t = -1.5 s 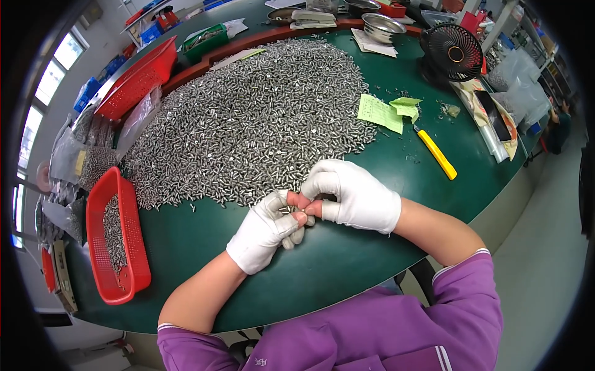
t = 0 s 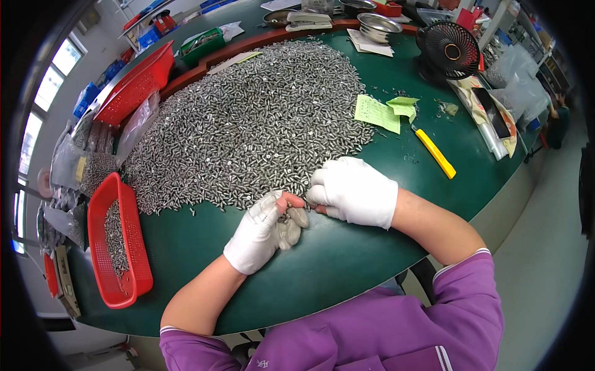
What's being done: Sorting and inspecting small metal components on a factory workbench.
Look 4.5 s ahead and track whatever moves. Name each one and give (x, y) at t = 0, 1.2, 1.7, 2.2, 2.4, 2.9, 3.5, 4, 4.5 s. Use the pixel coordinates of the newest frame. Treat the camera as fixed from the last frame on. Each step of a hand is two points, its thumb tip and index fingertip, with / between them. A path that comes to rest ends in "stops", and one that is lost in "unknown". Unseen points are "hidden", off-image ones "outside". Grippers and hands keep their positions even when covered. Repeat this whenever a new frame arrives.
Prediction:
left hand: (283, 197)/(298, 204) (282, 196)/(301, 203) (283, 196)/(300, 205) (297, 208)/(303, 209) (302, 212)/(304, 211) (289, 199)/(304, 207) (302, 212)/(303, 212) (290, 200)/(304, 207) (299, 210)/(302, 207)
right hand: (319, 211)/(318, 202) (328, 184)/(326, 180) (330, 186)/(325, 182) (316, 199)/(312, 191) (309, 215)/(302, 204) (333, 180)/(331, 177) (312, 207)/(308, 197) (333, 179)/(333, 175) (309, 210)/(307, 198)

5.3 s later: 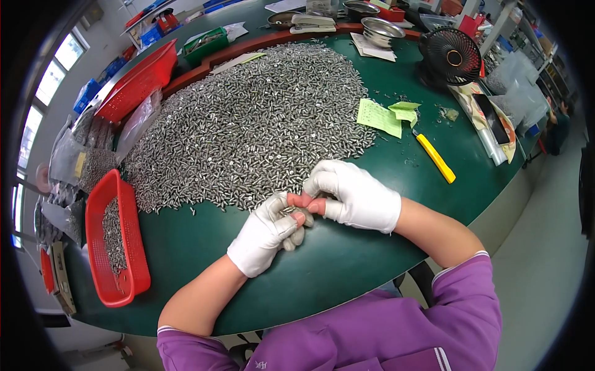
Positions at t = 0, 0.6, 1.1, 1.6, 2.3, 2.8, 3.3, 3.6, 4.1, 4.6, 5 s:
handful of small metal pins: (288, 211) (289, 221) (290, 223) hidden hidden (288, 222) (290, 222) (289, 223) (289, 221) (290, 221) (284, 210)
left hand: (301, 212)/(304, 207) (291, 205)/(301, 209) (292, 206)/(302, 207) (296, 208)/(303, 208) (296, 205)/(305, 208) (291, 203)/(304, 207) (292, 202)/(303, 209) (291, 203)/(304, 208) (291, 202)/(302, 209) (294, 201)/(305, 206) (302, 209)/(305, 203)
right hand: (312, 209)/(309, 197) (345, 162)/(342, 155) (331, 178)/(330, 172) (340, 183)/(339, 177) (330, 174)/(327, 165) (329, 181)/(330, 174) (328, 181)/(328, 174) (326, 186)/(324, 178) (328, 185)/(329, 176) (329, 181)/(330, 173) (307, 209)/(300, 198)

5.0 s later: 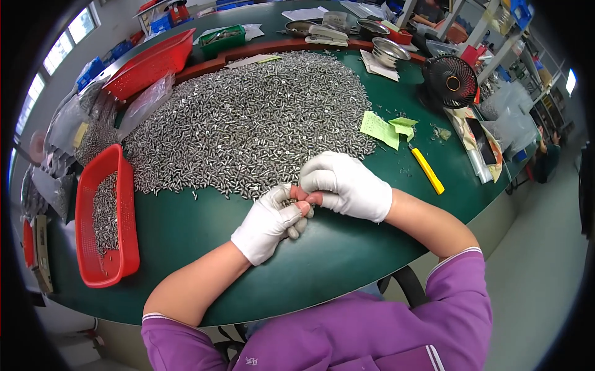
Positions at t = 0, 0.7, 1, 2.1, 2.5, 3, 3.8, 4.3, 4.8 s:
handful of small metal pins: (287, 203) (290, 214) (290, 207) (291, 207) (292, 214) (291, 206) (291, 220) (292, 223) (290, 218)
left hand: (306, 202)/(308, 199) (294, 190)/(305, 197) (309, 206)/(312, 208) (310, 207)/(308, 209) (296, 193)/(308, 204) (309, 206)/(309, 203) (301, 199)/(307, 198) (303, 202)/(308, 203) (297, 196)/(307, 200)
right hand: (310, 203)/(306, 191) (325, 189)/(327, 181) (316, 209)/(315, 196) (315, 209)/(312, 198) (328, 190)/(324, 184) (314, 209)/(309, 199) (320, 192)/(321, 185) (322, 183)/(321, 176) (325, 186)/(327, 180)

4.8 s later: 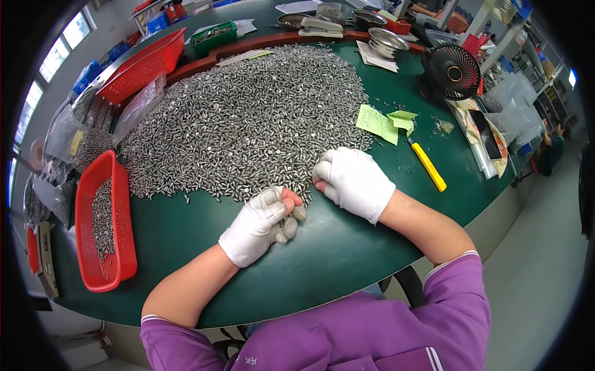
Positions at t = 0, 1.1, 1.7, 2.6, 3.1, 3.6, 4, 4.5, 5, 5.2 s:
left hand: (289, 198)/(300, 201) (288, 192)/(297, 199) (285, 192)/(296, 203) (291, 199)/(296, 204) (290, 197)/(299, 198) (284, 192)/(293, 201) (283, 192)/(292, 199) (298, 205)/(298, 204) (287, 191)/(300, 197) (287, 193)/(297, 200)
right hand: (321, 185)/(323, 178) (314, 194)/(313, 187) (316, 194)/(312, 186) (313, 194)/(310, 186) (307, 199)/(308, 189) (312, 193)/(310, 185) (312, 203)/(310, 195) (306, 201)/(305, 191) (320, 186)/(316, 179) (317, 189)/(316, 181)

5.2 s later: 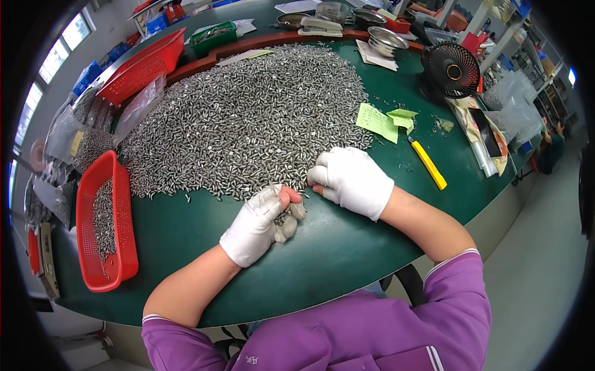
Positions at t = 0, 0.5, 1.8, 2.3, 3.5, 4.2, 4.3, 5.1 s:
handful of small metal pins: (281, 217) (283, 210) (287, 220) (290, 221) (282, 209) (280, 217) (279, 216) (248, 189)
small metal pin: hidden hidden hidden hidden hidden (290, 250) (290, 250) (270, 237)
left hand: (287, 192)/(297, 199) (300, 204)/(305, 210) (292, 197)/(303, 195) (294, 197)/(308, 206) (296, 204)/(296, 205) (288, 197)/(293, 197) (285, 196)/(290, 193) (232, 165)/(250, 170)
right hand: (317, 188)/(315, 180) (308, 215)/(303, 200) (306, 208)/(303, 198) (306, 207)/(303, 196) (305, 210)/(303, 199) (386, 123)/(391, 121) (386, 119)/(393, 108) (284, 236)/(278, 230)

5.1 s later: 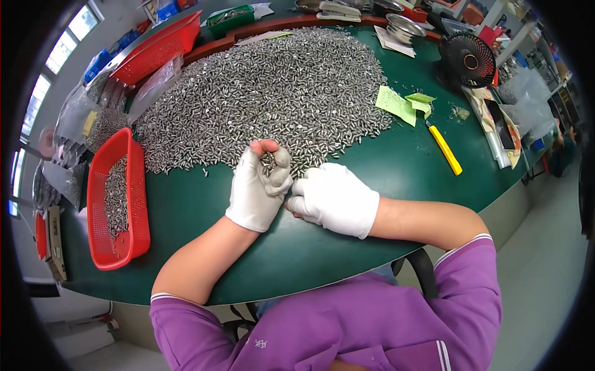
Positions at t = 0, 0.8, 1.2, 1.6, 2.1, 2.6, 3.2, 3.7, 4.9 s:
handful of small metal pins: (269, 163) (281, 168) hidden hidden hidden hidden hidden hidden hidden
left hand: (253, 139)/(271, 145) (280, 144)/(292, 152) (93, 138)/(104, 137) (119, 120)/(130, 104) (307, 179)/(311, 193) (300, 188)/(306, 187) (291, 172)/(301, 180) (303, 184)/(308, 192) (305, 184)/(307, 190)
right hand: (302, 212)/(296, 207) (321, 169)/(316, 162) (315, 179)/(310, 174) (341, 134)/(341, 130) (338, 161)/(339, 156) (316, 191)/(313, 182) (325, 187)/(327, 180) (321, 179)/(321, 171) (314, 183)/(317, 174)

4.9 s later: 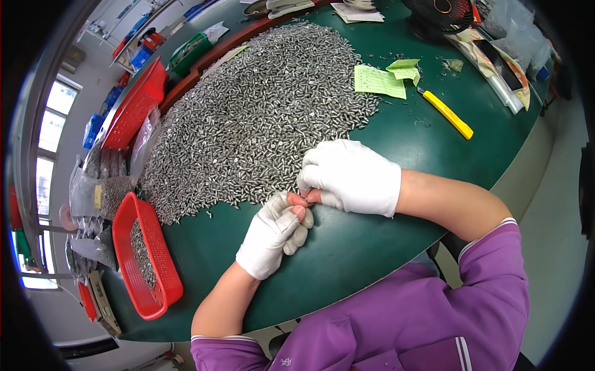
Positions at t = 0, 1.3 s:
right hand: (310, 198)/(311, 188) (307, 212)/(303, 197)

